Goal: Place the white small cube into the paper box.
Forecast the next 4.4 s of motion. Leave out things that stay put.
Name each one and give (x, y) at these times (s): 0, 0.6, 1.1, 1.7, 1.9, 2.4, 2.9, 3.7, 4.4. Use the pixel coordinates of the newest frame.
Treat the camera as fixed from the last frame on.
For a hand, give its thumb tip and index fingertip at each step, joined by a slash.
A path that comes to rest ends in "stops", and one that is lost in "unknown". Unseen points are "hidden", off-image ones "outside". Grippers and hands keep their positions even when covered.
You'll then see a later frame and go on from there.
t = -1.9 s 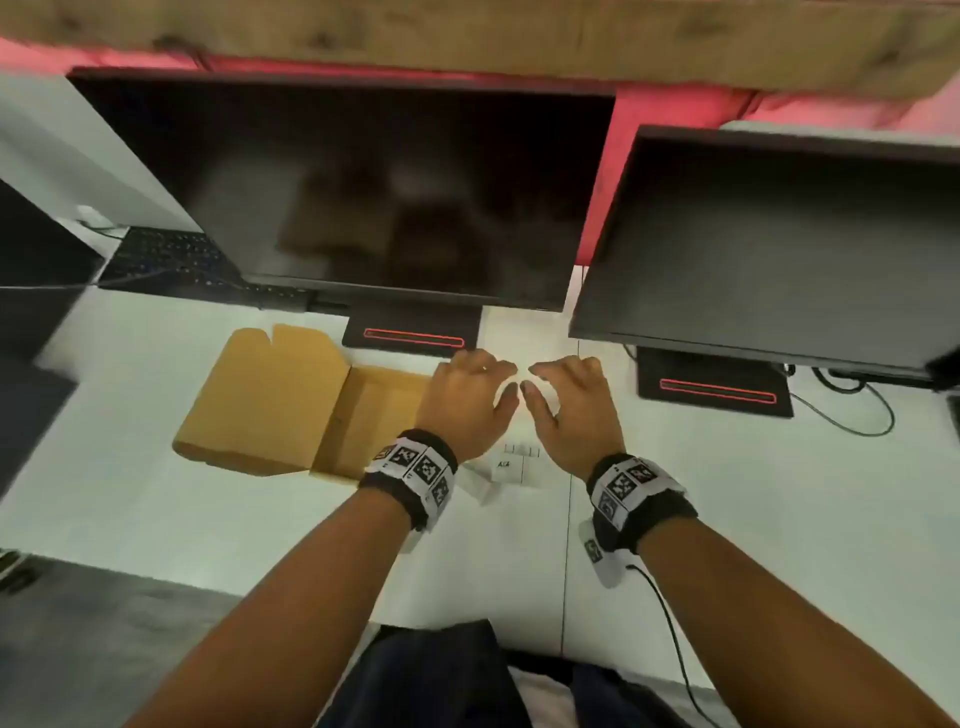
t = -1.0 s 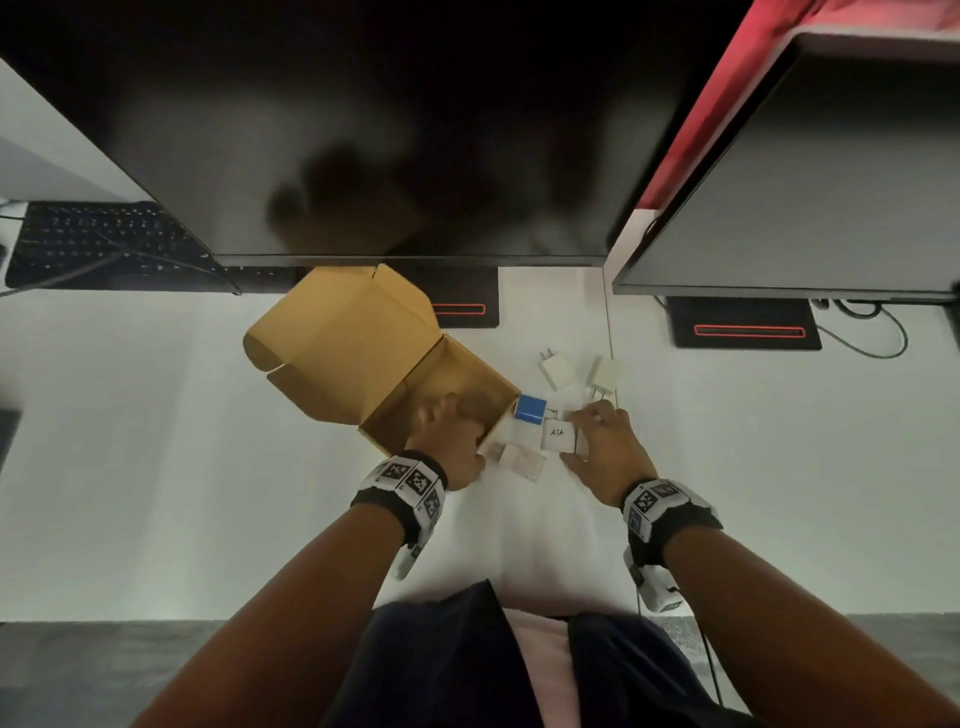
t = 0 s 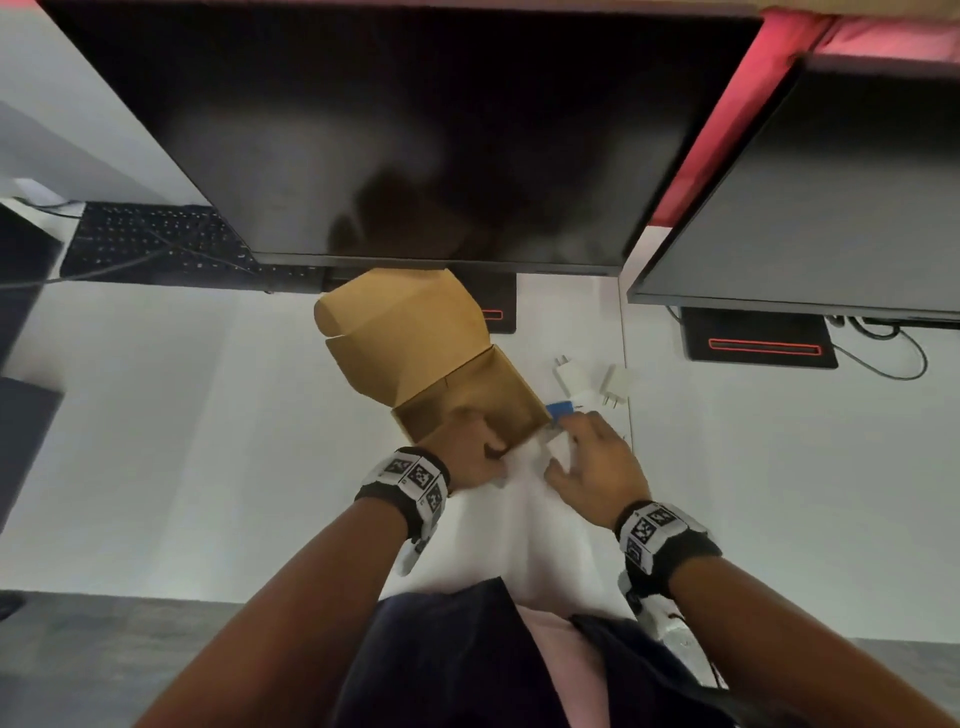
brown cardboard box: (447, 378) (479, 386) (492, 381) (494, 382) (491, 386) (475, 380) stops
pinkish white charger: (525, 446) (515, 417) (457, 445) (451, 448) (451, 448) (451, 448) (451, 448) hidden hidden
cream white charger: (617, 383) (617, 383) (617, 383) (617, 383) (618, 388) (621, 399) (479, 418) (475, 468) (479, 467)
left hand: (504, 474)/(478, 477) (474, 446)/(455, 446) (447, 428)/(438, 408) (453, 437)/(445, 404) (440, 438)/(436, 400) (431, 438)/(425, 401) (429, 440)/(424, 403) (470, 478)/(448, 422) (458, 499)/(464, 464)
right hand: (547, 463)/(555, 427) (515, 431)/(525, 419) (472, 451)/(460, 416) (488, 442)/(473, 413) (553, 384)/(547, 378) (618, 410)/(632, 389) (466, 431)/(467, 389) (498, 452)/(489, 459) (505, 446)/(484, 453)

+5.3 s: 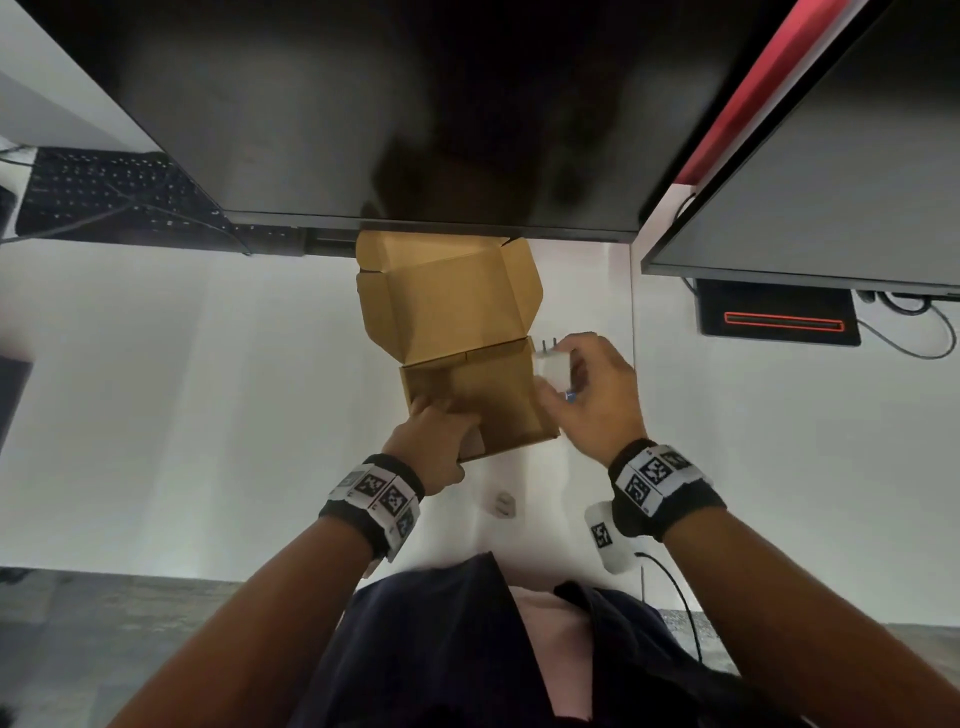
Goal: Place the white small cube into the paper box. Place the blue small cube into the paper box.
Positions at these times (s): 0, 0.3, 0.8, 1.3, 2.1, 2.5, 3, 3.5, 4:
slim white charger: (554, 369) (497, 417) (493, 432) (502, 445) stops
plain white charger: (616, 431) (616, 431) (616, 431) (616, 431) (599, 384) (520, 421) (521, 429) stops
left hand: (453, 470)/(468, 435) (454, 471)/(462, 423) (451, 469)/(469, 413) (462, 462)/(477, 414) (460, 462)/(476, 412) (459, 462)/(471, 418) (458, 462)/(477, 412) (460, 463)/(475, 424) (462, 461)/(483, 418)
right hand: (537, 380)/(554, 351) (496, 427)/(501, 408) (506, 434)/(504, 431) (597, 416)/(608, 388) (589, 410)/(602, 370) (550, 408)/(544, 418) (519, 435)/(521, 428) (547, 420)/(525, 436) (615, 386)/(606, 366)

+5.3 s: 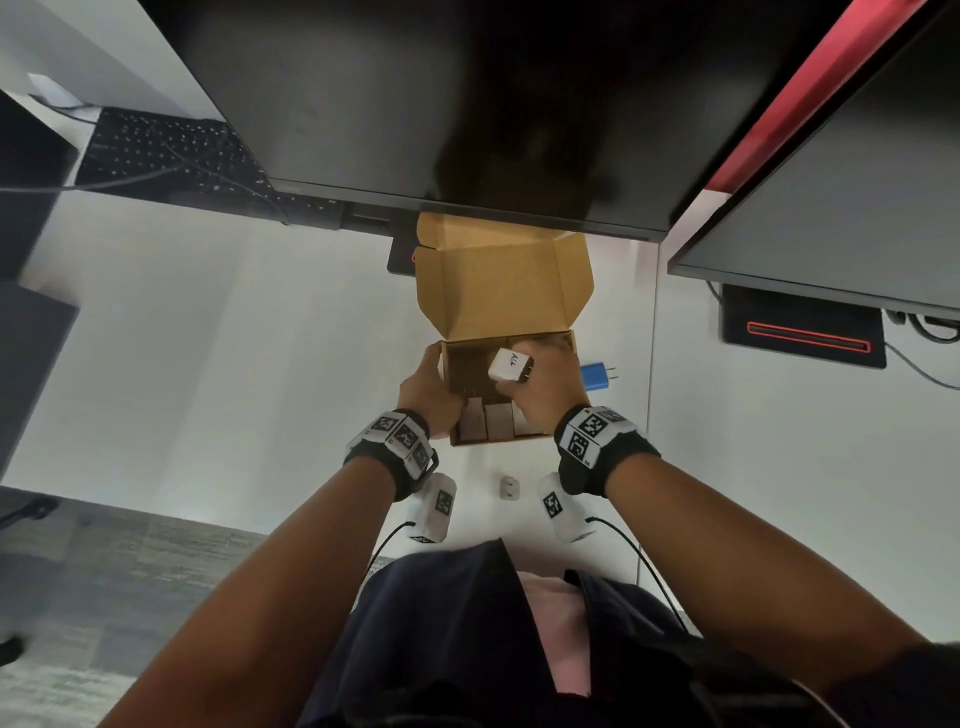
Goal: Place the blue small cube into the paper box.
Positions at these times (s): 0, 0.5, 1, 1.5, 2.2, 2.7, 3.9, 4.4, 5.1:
white charger with black marking: (509, 365) (511, 363) (474, 365) stops
blue cube charger: (594, 375) (594, 375) (594, 375) (594, 375) (594, 375) (594, 375) (596, 378) (530, 368) (495, 360)
left hand: (459, 386)/(452, 347) (457, 398)/(455, 349) (458, 396)/(457, 350) (459, 392)/(456, 349) (459, 397)/(458, 353) (462, 393)/(460, 355) (470, 365)/(461, 353) stops
right hand: (492, 383)/(508, 369) (506, 378)/(515, 367) (480, 380)/(486, 384) (482, 382)/(465, 364) (496, 387)/(483, 362) (486, 377)/(475, 375) (602, 392)/(592, 371) (524, 382)/(546, 381) (495, 368)/(505, 370)

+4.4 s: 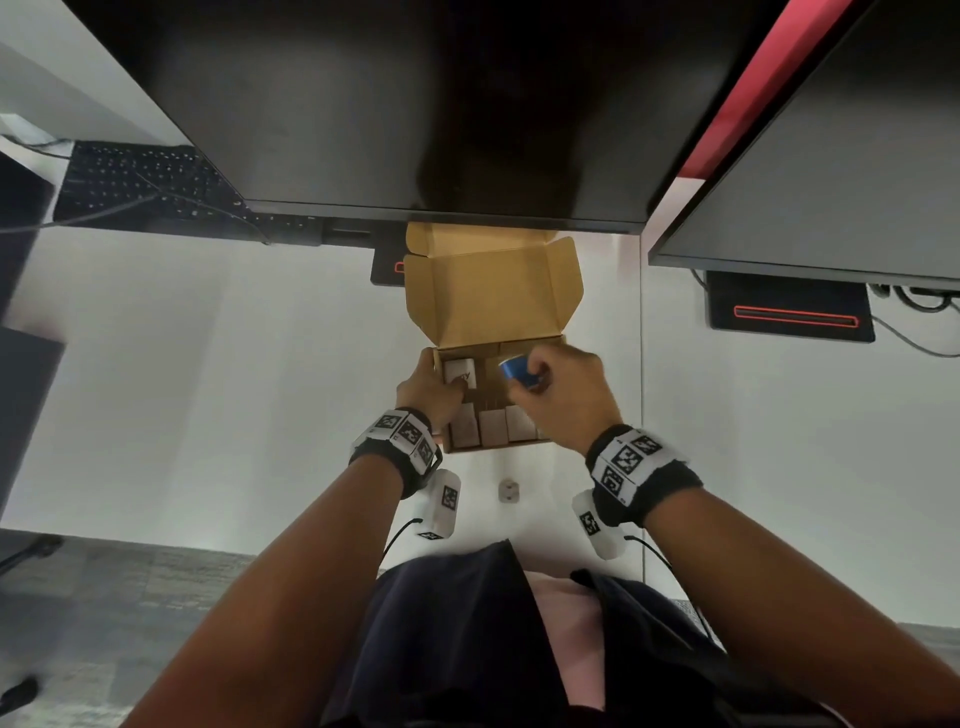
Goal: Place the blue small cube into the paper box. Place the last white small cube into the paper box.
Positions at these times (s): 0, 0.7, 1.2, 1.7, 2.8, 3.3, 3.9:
brown cardboard box: (499, 344) (498, 339) (498, 339) (498, 343) (498, 338) (497, 338) (503, 373)
white charger with black marking: (459, 372) (458, 372) (459, 371) (458, 374) (456, 372) (457, 372) (461, 402)
blue cube charger: (518, 369) (484, 364) (486, 373) stops
small white cube charger: (509, 489) (509, 489) (509, 489) (510, 490) (506, 358) (507, 357) (513, 391)
left hand: (457, 378)/(453, 360) (459, 378)/(452, 364) (458, 377)/(452, 361) (462, 377)/(448, 360) (459, 380)/(448, 365) (468, 374)/(448, 354) (417, 339)/(435, 339)
right hand: (513, 384)/(536, 381) (485, 371)/(495, 373) (495, 448)/(502, 439) (514, 509)/(514, 486) (511, 376)/(515, 376) (530, 363)/(524, 372) (596, 305)/(564, 334)

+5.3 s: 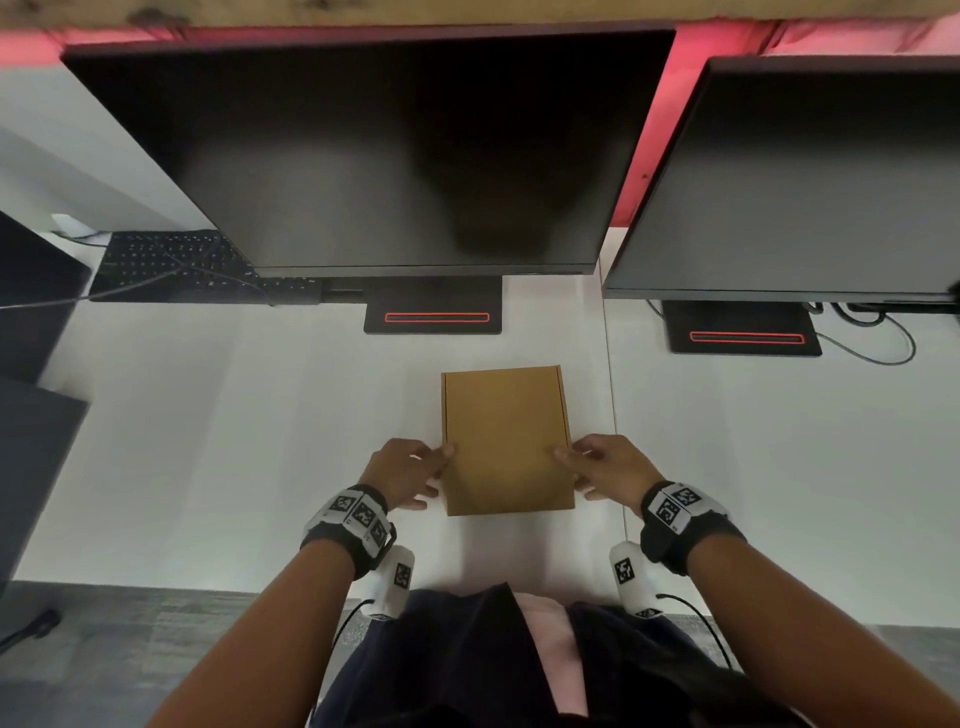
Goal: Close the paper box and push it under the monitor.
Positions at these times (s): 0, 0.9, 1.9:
brown cardboard box: (507, 440) (509, 405) (533, 364)
left hand: (455, 445)/(441, 465) (469, 460)/(471, 413) (519, 396)/(511, 370)
right hand: (555, 447)/(565, 459) (559, 456)/(556, 424) (571, 400)/(566, 370)

